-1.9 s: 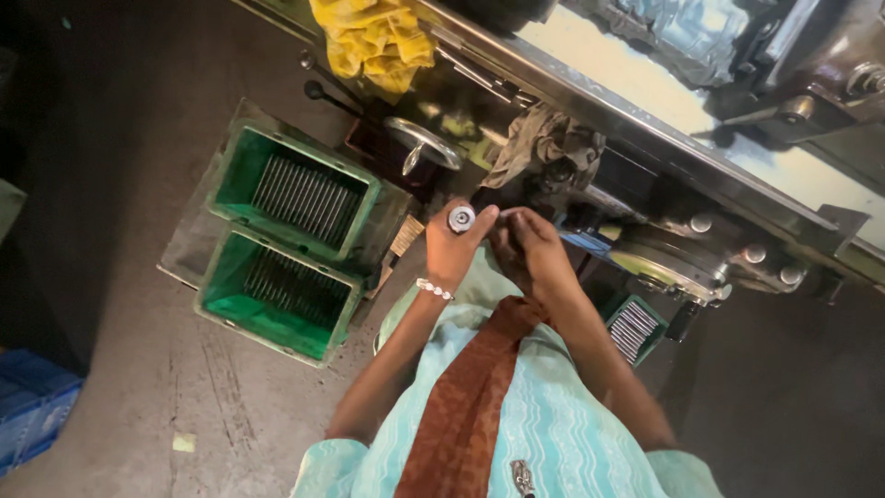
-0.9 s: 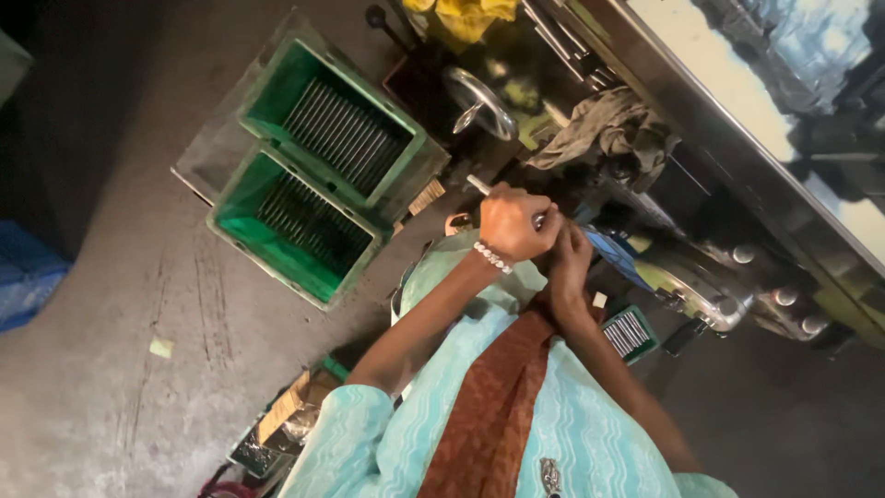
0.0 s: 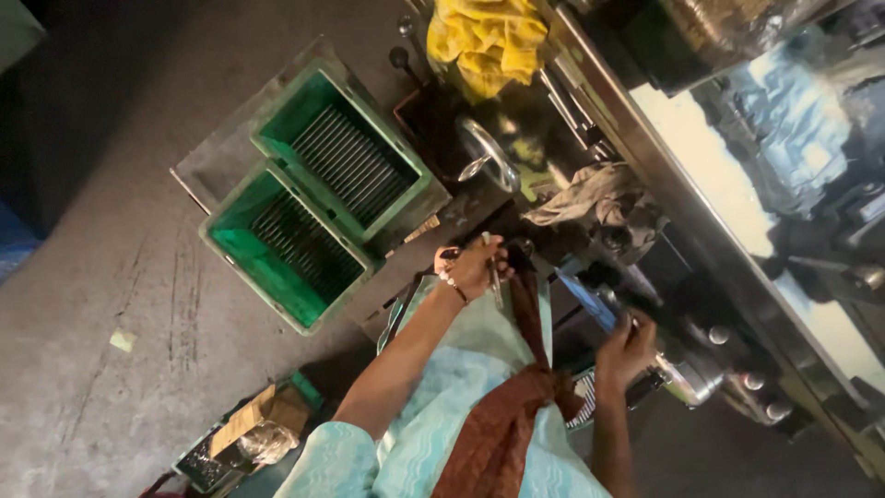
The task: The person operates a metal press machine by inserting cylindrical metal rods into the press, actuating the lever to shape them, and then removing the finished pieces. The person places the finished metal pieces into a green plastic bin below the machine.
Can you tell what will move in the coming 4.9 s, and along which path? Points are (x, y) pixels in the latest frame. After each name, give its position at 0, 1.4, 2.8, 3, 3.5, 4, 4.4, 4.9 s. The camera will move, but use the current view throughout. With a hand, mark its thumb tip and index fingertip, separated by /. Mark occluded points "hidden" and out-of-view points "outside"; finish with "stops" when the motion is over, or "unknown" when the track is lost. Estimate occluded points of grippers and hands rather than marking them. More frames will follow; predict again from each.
steel rod: hidden hidden (411, 219) (549, 246) (625, 299) (676, 343) (770, 308) outside
round metal clamp collar: (608, 297) hidden (505, 248) (577, 225) (673, 297) (706, 362) (858, 277) outside
small metal key wrench: (629, 318) hidden (535, 260) (607, 245) (681, 332) (701, 365) (802, 351) outside
left hand: (498, 242)/(500, 243) (389, 267)/(388, 262) (409, 215)/(421, 212) (560, 231)/(571, 225) (654, 281)/(665, 294) (701, 376)/(722, 347) (856, 268)/(855, 286) outside
right hand: (625, 314)/(629, 313) (570, 297)/(576, 294) (542, 259)/(542, 254) (617, 256)/(614, 251) (676, 330)/(693, 335) (711, 345)/(697, 341) outside outside

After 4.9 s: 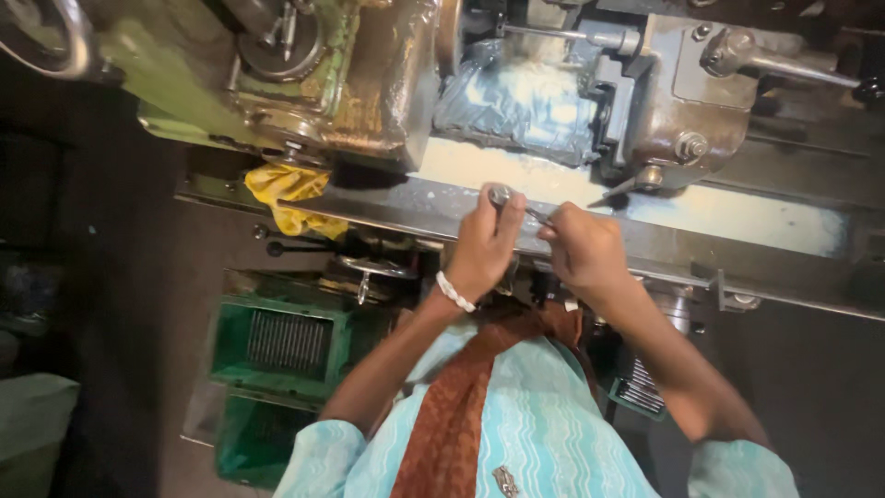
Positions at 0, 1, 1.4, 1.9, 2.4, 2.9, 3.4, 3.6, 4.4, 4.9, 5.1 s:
steel rod: (498, 210) (558, 146) (575, 134) (562, 105) (561, 83) (562, 43) (571, 34) (573, 38) hidden hidden hidden
steel rod: (542, 30) (542, 30) (542, 30) (542, 30) (551, 43) (559, 53) (559, 42) (557, 44) (553, 199) (492, 292) (482, 321)
round metal clamp collar: (499, 195) (566, 129) (584, 114) (539, 66) (534, 50) (529, 36) (522, 27) (517, 29) hidden hidden hidden
round metal clamp collar: (501, 26) (501, 26) (501, 26) (501, 26) (507, 44) (513, 59) (509, 59) (505, 60) (559, 135) (487, 237) (476, 270)
small metal key wrench: (539, 216) (615, 149) (640, 131) hidden hidden hidden hidden hidden hidden hidden hidden
metal snap gauge: (714, 284) (714, 284) (714, 284) (714, 284) (714, 284) (714, 284) (714, 284) (714, 284) (737, 301) (714, 301) (703, 327)
steel lever with black knob: (795, 66) (795, 66) (795, 66) (826, 54) (812, 69) (818, 69) (809, 66) (826, 48) (861, 63) hidden hidden
left hand: (520, 202)/(516, 212) (589, 133)/(554, 172) (616, 111)/(601, 151) (564, 68)/(563, 65) (549, 28)/(550, 24) (535, 35)/(531, 29) (530, 38)/(538, 30) (528, 41)/(536, 34) (539, 144)/(564, 164) (473, 242)/(499, 261) (467, 266)/(498, 279)
right hand: (552, 226)/(561, 227) (624, 152)/(628, 176) (656, 120)/(643, 144) (826, 79)/(883, 68) (852, 107)/(878, 109) (856, 94)/outside (848, 115)/(866, 119) (864, 87)/outside (750, 285)/(760, 289) (731, 291)/(731, 301) (679, 330)/(673, 329)

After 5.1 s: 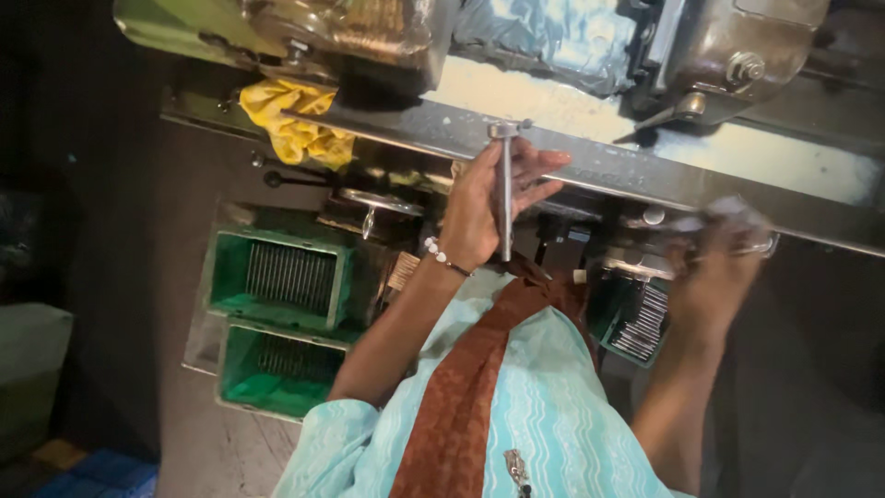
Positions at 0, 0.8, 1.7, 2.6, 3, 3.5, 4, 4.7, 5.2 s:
steel rod: (506, 194) (386, 312) (368, 320) (201, 404) (262, 383) (262, 354) (283, 365) (369, 333) (248, 309)
round metal clamp collar: (506, 130) (332, 260) (318, 274) (174, 356) (235, 373) (246, 312) (259, 323) (358, 315) (246, 303)
metal snap gauge: (726, 228) (513, 269) (489, 275) (424, 301) (434, 316) (497, 292) (416, 325) (476, 297) (763, 178)
left hand: (490, 140)/(525, 153) (426, 273)/(425, 246) (413, 291)/(402, 261) (259, 310)/(304, 298) (338, 314)/(365, 296) (306, 275)/(352, 284) (331, 282)/(375, 276) (400, 306)/(412, 306) (262, 288)/(267, 310)
right hand: (708, 220)/(702, 219) (463, 297)/(466, 288) (450, 295)/(442, 291) (387, 329)/(387, 318) (376, 333)/(383, 317) (440, 322)/(442, 300) (377, 333)/(385, 329) (479, 325)/(470, 308) (750, 192)/(787, 184)

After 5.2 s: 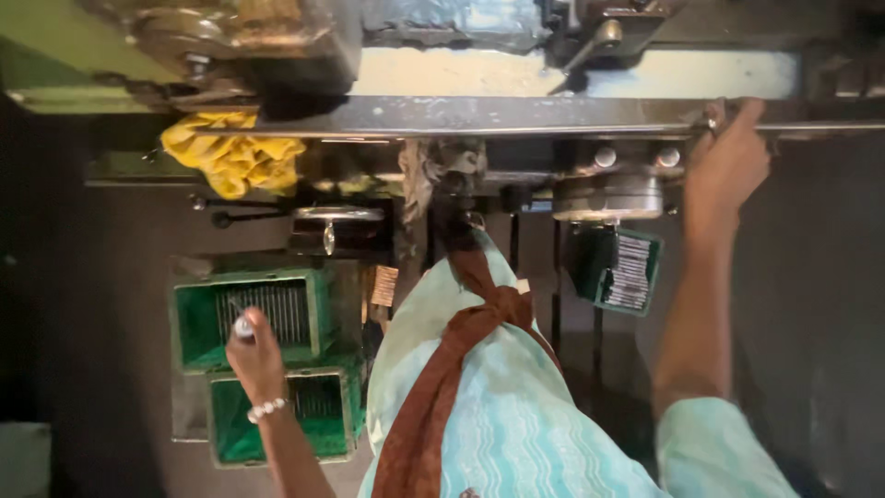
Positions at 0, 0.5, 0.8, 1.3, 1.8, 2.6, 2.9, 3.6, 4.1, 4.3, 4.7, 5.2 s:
steel rod: (248, 332) (302, 372) (302, 372) (304, 357) (299, 385) (289, 390) (307, 386) (281, 342) (282, 339) (272, 352) (242, 389) (264, 382)
round metal clamp collar: (243, 328) (281, 357) (275, 356) (280, 341) (273, 372) (272, 381) (287, 374) (275, 335) (277, 335) (267, 347) (273, 385) (263, 373)
small metal key wrench: hidden hidden hidden hidden hidden hidden hidden hidden (383, 285) (310, 306) (322, 341) (359, 313)
metal snap gauge: (719, 122) (700, 148) stops
large metal feed handwheel: (607, 198) (613, 217) (611, 212) (609, 221) (608, 227) (601, 228) (597, 210) (577, 219) (560, 254) stops
left hand: (257, 310)/(265, 335) (295, 333)/(304, 346) (288, 332)/(297, 344) (294, 319)/(303, 334) (283, 347)/(294, 363) (283, 355)/(294, 371) (296, 349)/(306, 360) (283, 319)/(292, 324) (288, 315)/(296, 323) (273, 325)/(282, 332) (272, 365)/(267, 380) (266, 358)/(277, 371)
right hand: (712, 133)/(743, 120) (590, 162)/(595, 164) (568, 213)/(573, 213) (576, 208)/(581, 208) (580, 210)/(585, 209) (584, 216)/(590, 213) (585, 215)/(592, 211) (597, 225)/(604, 217) (386, 287)/(380, 282) (315, 303)/(308, 304) (309, 332)/(310, 341) (293, 341)/(306, 346)

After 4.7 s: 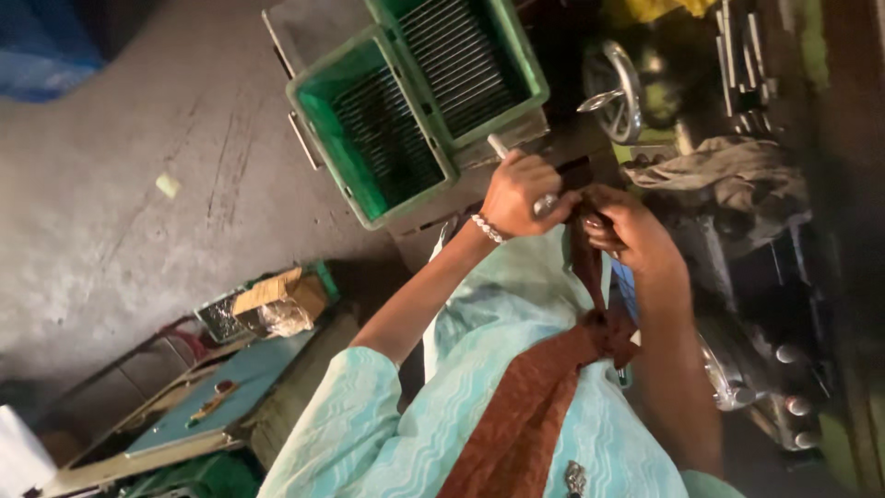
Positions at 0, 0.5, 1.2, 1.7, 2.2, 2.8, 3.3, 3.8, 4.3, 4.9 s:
steel rod: (519, 170) (505, 172) (457, 97) hidden hidden hidden hidden hidden hidden hidden
steel rod: hidden hidden hidden hidden hidden (451, 155) (646, 243) (674, 330) (746, 295) (760, 310)
round metal clamp collar: (545, 206) (516, 166) (657, 231) hidden hidden hidden (675, 238) (669, 331) (810, 274) (840, 309)
small metal key wrench: (588, 217) (624, 235) (668, 256) (640, 271) (634, 281) (655, 275) (680, 268) (741, 293) (808, 320) (843, 355)
left hand: (570, 195)/(548, 196) (540, 164)/(525, 181) (471, 108)/(467, 78) (375, 129)/(374, 115) (382, 129)/(381, 114) (460, 150)/(463, 149) (670, 225)/(672, 244) (661, 353)/(698, 331) (815, 254)/(766, 282) (850, 288)/(795, 314)
right hand: (589, 196)/(580, 203) (555, 175)/(552, 190) (660, 245)/(669, 250) (638, 267)/(644, 266) (625, 272)/(631, 272) (610, 245)/(615, 238) (681, 276)/(693, 274) (673, 313)/(650, 304) (810, 338)/(831, 338) (825, 363)/(858, 366)

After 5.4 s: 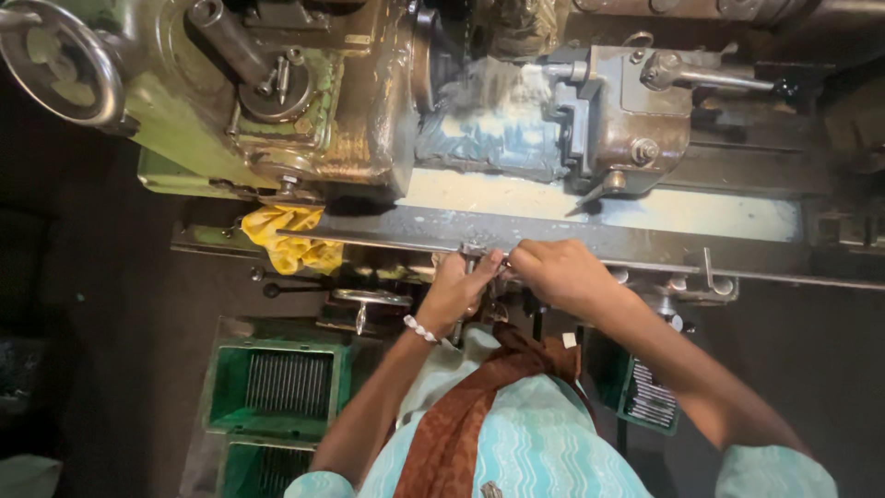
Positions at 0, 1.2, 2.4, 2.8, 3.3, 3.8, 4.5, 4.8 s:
steel rod: (509, 64) (509, 64) (509, 64) (509, 64) (527, 90) (523, 92) (531, 82) (527, 73)
steel rod: (466, 284) (537, 140) (516, 101) (553, 86) (545, 70) (537, 55) (549, 49) (550, 39)
round metal clamp collar: hidden (481, 50) (481, 50) (481, 50) (484, 70) (488, 89) (490, 88) (489, 80)
round metal clamp collar: (473, 252) (541, 126) (510, 67) (526, 73) (518, 61) (510, 49) (509, 43) (507, 36)
small metal key wrench: (506, 260) (593, 141) hidden hidden hidden hidden hidden hidden
steel lever with black knob: (722, 79) (722, 79) (757, 44) (754, 49) (750, 48) (755, 53) (770, 62) (762, 60)
left hand: (501, 255)/(508, 271) (568, 126)/(556, 160) (523, 61)/(520, 70) (538, 51)/(536, 52) (533, 35)/(531, 36) (521, 51)/(515, 49) (526, 56)/(525, 50) (518, 44)/(526, 40)
right hand: (516, 274)/(525, 264) (598, 134)/(600, 156) (793, 59)/(803, 51) (796, 65)/(814, 62) (794, 79)/(809, 78) (805, 74)/(818, 73) (814, 80)/(836, 77) (805, 94)/(814, 89)

